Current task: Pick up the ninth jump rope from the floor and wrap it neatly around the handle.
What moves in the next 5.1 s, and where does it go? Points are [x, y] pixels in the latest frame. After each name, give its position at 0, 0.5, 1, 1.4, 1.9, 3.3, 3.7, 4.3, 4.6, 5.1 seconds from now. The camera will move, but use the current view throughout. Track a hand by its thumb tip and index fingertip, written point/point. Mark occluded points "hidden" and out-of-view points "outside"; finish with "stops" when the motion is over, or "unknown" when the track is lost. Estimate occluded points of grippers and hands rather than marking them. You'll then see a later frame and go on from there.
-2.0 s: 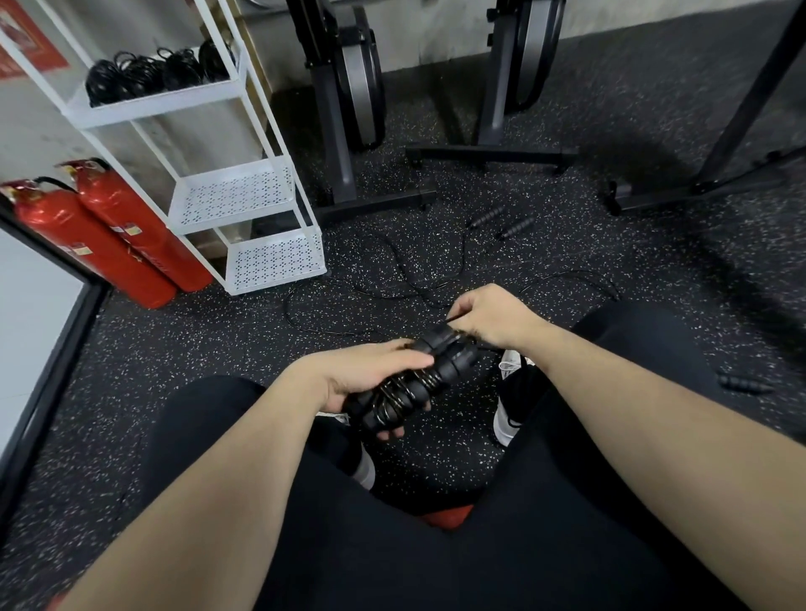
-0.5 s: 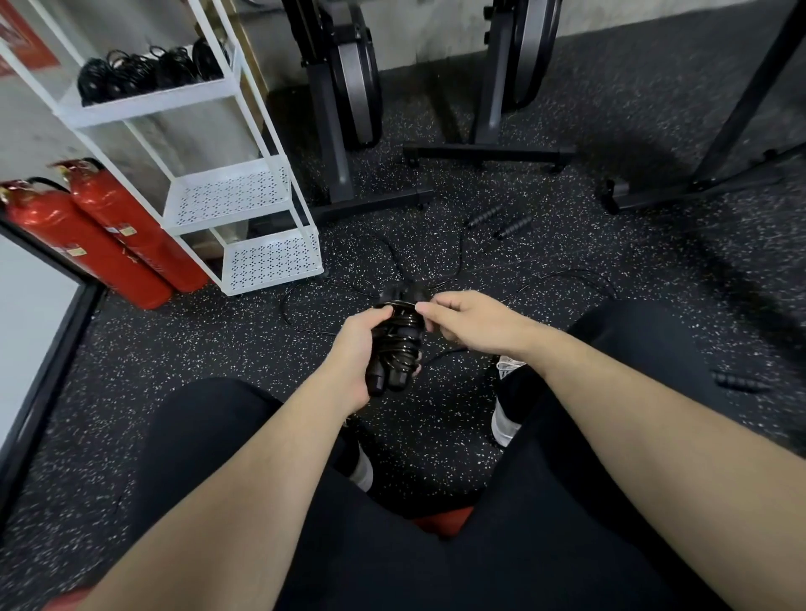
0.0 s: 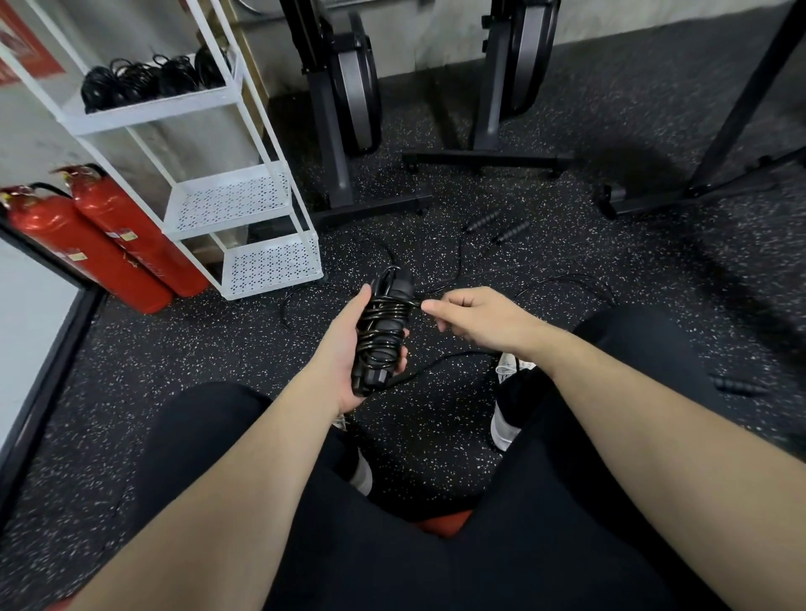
black jump rope with foam handles: [382, 333] [353, 317] [391, 349] [419, 397] [414, 401] [401, 338] [373, 313] [403, 314] [413, 330] [396, 343]
left hand: [375, 286]/[409, 316] [349, 283]/[385, 302] [398, 304]/[425, 345] [444, 364]/[437, 353] [445, 362]/[421, 352] [397, 292]/[399, 304] [385, 294]/[363, 288] [420, 313]/[400, 294] [419, 309]/[405, 296] [389, 299]/[382, 295]
right hand: [422, 300]/[440, 329] [432, 305]/[426, 327] [424, 324]/[442, 340] [430, 344]/[444, 341] [416, 343]/[432, 341] [420, 296]/[425, 286] [458, 279]/[468, 306] [458, 289]/[441, 293] [455, 268]/[444, 264] [435, 282]/[434, 269]

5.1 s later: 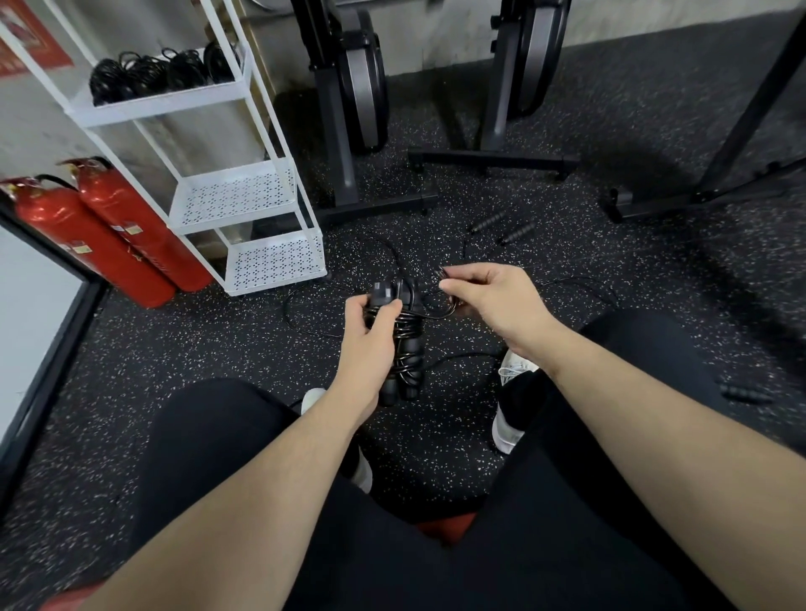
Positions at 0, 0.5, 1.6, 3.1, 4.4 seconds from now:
black jump rope with foam handles: [402, 343] [403, 346] [397, 362] [410, 361] [332, 233]
left hand: [395, 298]/[388, 294] [386, 305]/[387, 310] [401, 318]/[394, 321] [437, 330]/[412, 320] [319, 178]/[313, 205]
right hand: [442, 282]/[441, 270] [433, 302]/[427, 286] [427, 318]/[414, 304] [415, 302]/[411, 309] [322, 217]/[336, 195]

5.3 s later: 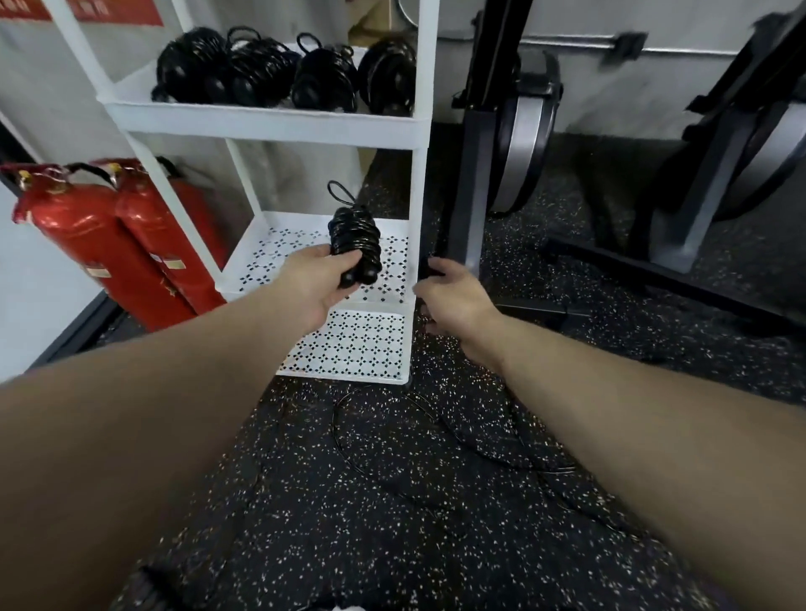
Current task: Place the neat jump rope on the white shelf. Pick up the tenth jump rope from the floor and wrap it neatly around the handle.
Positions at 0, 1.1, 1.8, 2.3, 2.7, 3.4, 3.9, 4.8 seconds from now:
black jump rope with foam handles: [355, 241] [389, 265] stops
black jump rope with foam handles: outside outside outside outside outside [543, 449] [619, 557] outside
left hand: [360, 258]/[338, 255] [412, 341]/[417, 329] [505, 569]/[502, 550] outside outside [489, 487]/[482, 483] [597, 559]/[597, 565] outside
right hand: [416, 284]/[427, 260] [461, 332]/[453, 306] [571, 531]/[558, 516] outside/[556, 608] [572, 595]/[579, 594] [598, 466]/[589, 464] [639, 577]/[615, 552] unknown

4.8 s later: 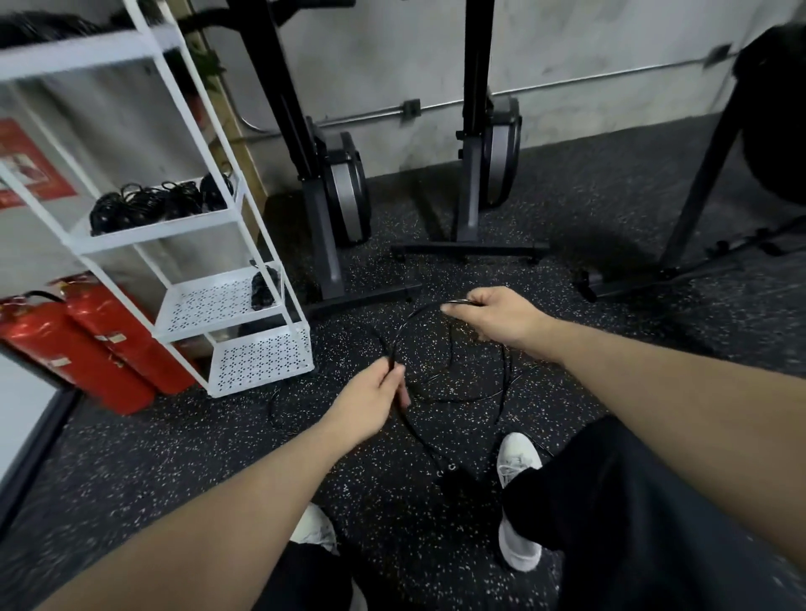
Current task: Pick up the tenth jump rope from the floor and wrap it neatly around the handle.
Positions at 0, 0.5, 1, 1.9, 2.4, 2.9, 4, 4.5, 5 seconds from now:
black jump rope with foam handles: [416, 391] [416, 442] [412, 421] [367, 430] [391, 452] [399, 473] [399, 438] [349, 427] [333, 441]
left hand: [399, 365]/[407, 388] [425, 345]/[429, 369] [381, 326]/[395, 318] [407, 442]/[340, 383] [407, 462]/[394, 419] [415, 453]/[395, 415] [412, 447]/[404, 419] [357, 416]/[362, 421] [359, 435]/[358, 434]
right hand: [440, 304]/[469, 316] [448, 408]/[437, 369] [395, 349]/[402, 387] [408, 275]/[408, 298] [465, 319]/[423, 357] [382, 414]/[403, 437] [434, 371]/[445, 376] [414, 408]/[406, 407] [371, 478]/[351, 447]

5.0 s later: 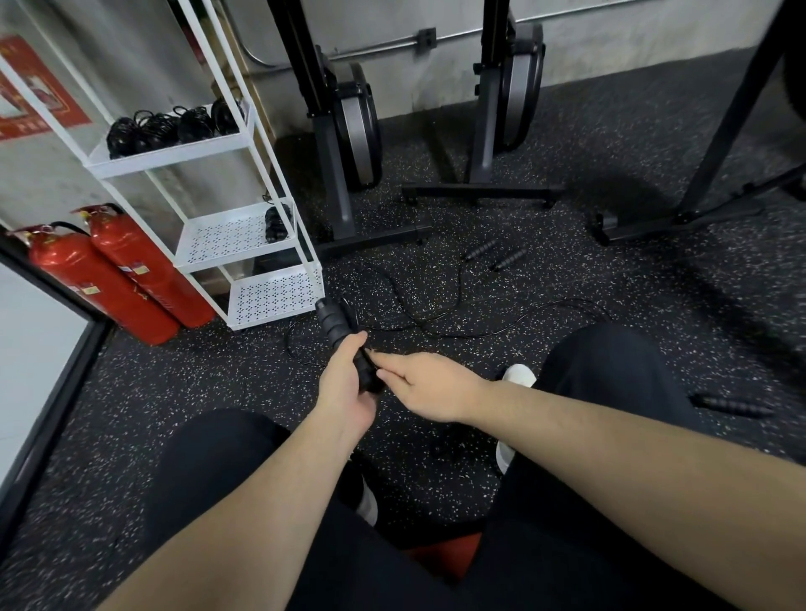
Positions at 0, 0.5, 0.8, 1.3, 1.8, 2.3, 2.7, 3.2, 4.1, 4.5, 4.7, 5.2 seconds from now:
black jump rope with foam handles: [348, 341] [344, 338] [340, 329] [383, 352] [420, 385] [411, 414] [382, 412] [391, 356] [375, 320] [352, 308] [348, 310] [413, 412]
left hand: [371, 338]/[370, 339] [372, 336]/[370, 335] [362, 330]/[367, 338] [396, 375]/[407, 370] [402, 427]/[412, 398] [402, 442]/[390, 376] [400, 412]/[395, 402] [393, 365]/[397, 366] [360, 331]/[364, 329] [335, 322]/[349, 320] [341, 327]/[362, 321] [389, 394]/[391, 387]
right hand: [382, 369]/[364, 346] [388, 365]/[367, 340] [404, 355]/[410, 380] [416, 374]/[455, 367] [437, 375]/[446, 381] [397, 380]/[407, 393] [383, 379]/[380, 372] [398, 365]/[399, 387] [406, 356]/[415, 382] [406, 356]/[409, 387] [409, 350]/[416, 377] [411, 363]/[444, 358]

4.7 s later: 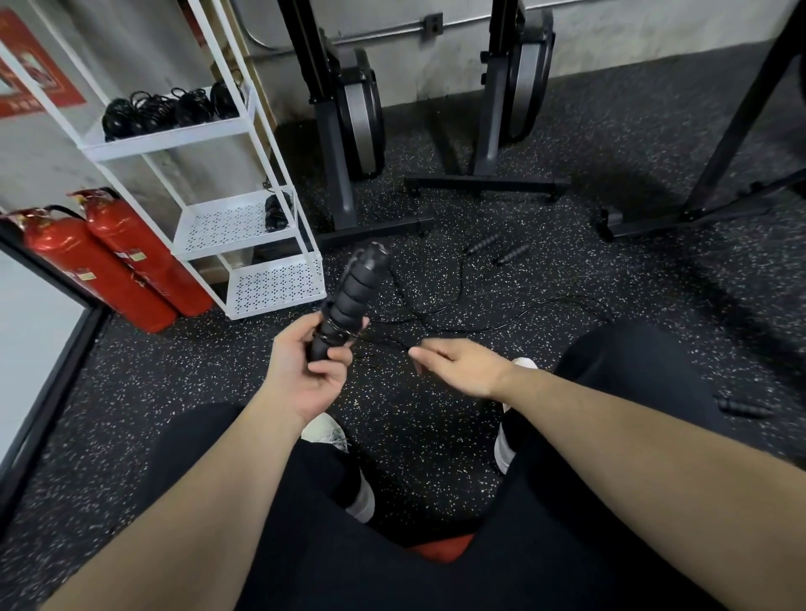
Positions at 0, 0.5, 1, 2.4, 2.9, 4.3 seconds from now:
black jump rope with foam handles: [350, 304] [414, 409] [403, 393] [394, 352] [408, 423] [387, 339]
left hand: [342, 322]/[363, 315] [390, 391]/[392, 383] [392, 387]/[402, 357] [367, 357]/[381, 344] [390, 410]/[408, 394] [374, 346]/[383, 317]
right hand: [411, 346]/[418, 373] [413, 360]/[447, 354] [400, 353]/[412, 362] [418, 359]/[441, 366] [423, 387]/[426, 379] [411, 334]/[402, 330]

